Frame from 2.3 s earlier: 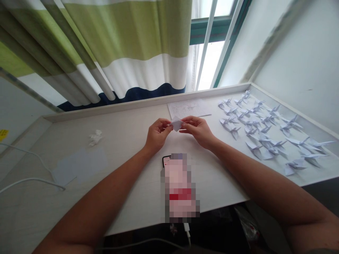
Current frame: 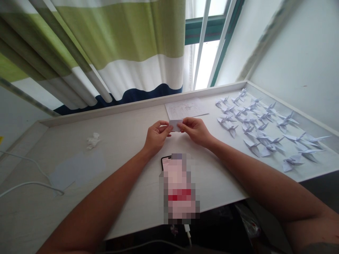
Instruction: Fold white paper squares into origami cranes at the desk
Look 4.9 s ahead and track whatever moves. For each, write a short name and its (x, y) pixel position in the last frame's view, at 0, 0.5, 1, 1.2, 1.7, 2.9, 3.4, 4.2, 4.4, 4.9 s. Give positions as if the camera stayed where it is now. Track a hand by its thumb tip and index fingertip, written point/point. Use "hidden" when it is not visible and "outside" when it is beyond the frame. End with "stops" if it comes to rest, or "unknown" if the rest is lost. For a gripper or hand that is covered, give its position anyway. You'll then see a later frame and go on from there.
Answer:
folded white origami paper: (175, 126) (176, 128) (175, 132) (175, 132) (175, 135) (178, 135) (178, 134) (179, 129) (177, 129) (177, 126)
left hand: (175, 126)/(170, 127) (175, 125)/(171, 127) (176, 128)/(176, 129) (175, 127)/(174, 128) (174, 126)/(173, 128) (183, 145)/(179, 151) (180, 136)/(181, 138) (178, 130)/(178, 130) (177, 130)/(178, 130) (177, 127)/(176, 129)
right hand: (176, 124)/(181, 130) (175, 127)/(175, 129) (173, 130)/(176, 134) (174, 129)/(177, 135) (175, 128)/(178, 138) (174, 132)/(178, 135) (174, 135)/(175, 136) (178, 125)/(179, 126) stops

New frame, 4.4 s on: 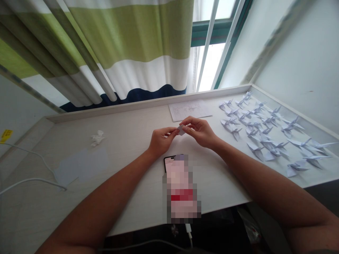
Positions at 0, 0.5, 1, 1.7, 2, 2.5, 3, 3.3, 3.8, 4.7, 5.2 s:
folded white origami paper: (181, 130) (181, 127) (178, 124) (175, 123) (175, 126) (177, 129) (178, 131) (178, 131) (180, 130) (180, 126) (180, 127)
left hand: (181, 130)/(181, 131) (181, 127)/(180, 129) (178, 124)/(177, 127) (176, 125)/(172, 127) (179, 130)/(176, 126) (181, 133)/(178, 131) (183, 138)/(179, 132) (183, 138)/(180, 132) (184, 137)/(179, 138) (184, 132)/(181, 134) (183, 133)/(180, 134)
right hand: (181, 128)/(180, 127) (179, 125)/(182, 129) (178, 129)/(184, 132) (179, 131)/(177, 125) (180, 131)/(179, 130) (179, 134)/(180, 133) (178, 132)/(184, 132) (178, 132)/(184, 132) (178, 130)/(187, 129) (185, 121)/(186, 120) (182, 126)/(182, 120)

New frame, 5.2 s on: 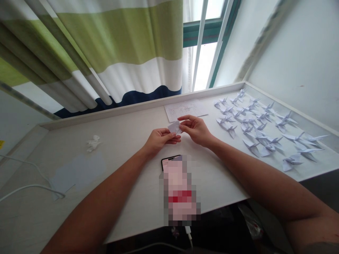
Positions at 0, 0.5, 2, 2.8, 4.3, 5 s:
right hand: (177, 127)/(178, 121) (179, 128)/(176, 127) (178, 131)/(171, 130) (182, 130)/(181, 131) (175, 128)/(178, 134) (175, 130)/(180, 130)

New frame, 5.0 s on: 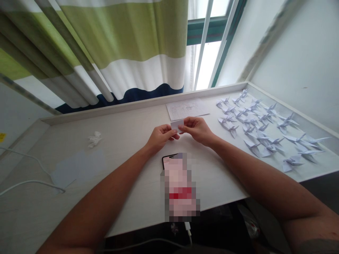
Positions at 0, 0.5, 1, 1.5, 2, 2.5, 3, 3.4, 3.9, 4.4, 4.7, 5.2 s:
folded white origami paper: (177, 127) (176, 127) (178, 130) (181, 134) (180, 132) (180, 130) stops
left hand: (180, 131)/(177, 133) (179, 129)/(177, 135) (181, 132)/(178, 137) (182, 134)/(179, 142) (181, 131)/(181, 137) (181, 132)/(180, 135) (177, 129)/(179, 134) (179, 132)/(180, 135) (180, 132)/(180, 137) (180, 133)/(179, 139) (178, 130)/(180, 137) (179, 132)/(182, 138)
right hand: (177, 128)/(181, 128) (178, 128)/(176, 121) (179, 130)/(176, 124) (177, 130)/(174, 128) (178, 129)/(179, 129) (179, 125)/(179, 123) (178, 130)/(181, 130) (180, 130)/(182, 131) stops

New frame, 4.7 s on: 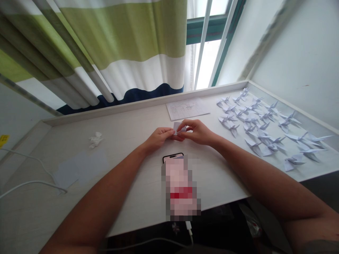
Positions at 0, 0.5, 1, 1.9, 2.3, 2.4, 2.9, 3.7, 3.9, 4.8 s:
right hand: (179, 134)/(179, 134) (178, 132)/(181, 133) (179, 132)/(180, 132) (179, 130)/(180, 131) (178, 130)/(175, 127) (178, 130)/(175, 126) (179, 130)/(175, 125) (178, 131)/(174, 123) (179, 131)/(176, 127) (180, 126)/(178, 128)

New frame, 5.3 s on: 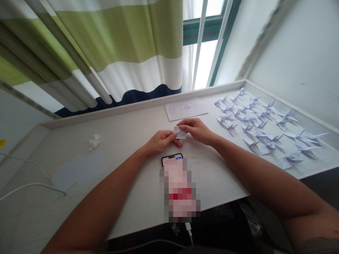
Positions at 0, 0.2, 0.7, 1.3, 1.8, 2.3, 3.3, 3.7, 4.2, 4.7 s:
folded white origami paper: (180, 133) (180, 133) (175, 127) (176, 130) (175, 130) (175, 129) (176, 132) (178, 134) (180, 134) (181, 130)
left hand: (180, 134)/(180, 142) (181, 134)/(180, 142) (177, 126)/(179, 131) (177, 127)/(176, 131) (177, 127)/(176, 130) (177, 126)/(176, 131) (180, 129)/(171, 124) (182, 132)/(175, 131) (184, 134)/(182, 138) (184, 135)/(182, 140)

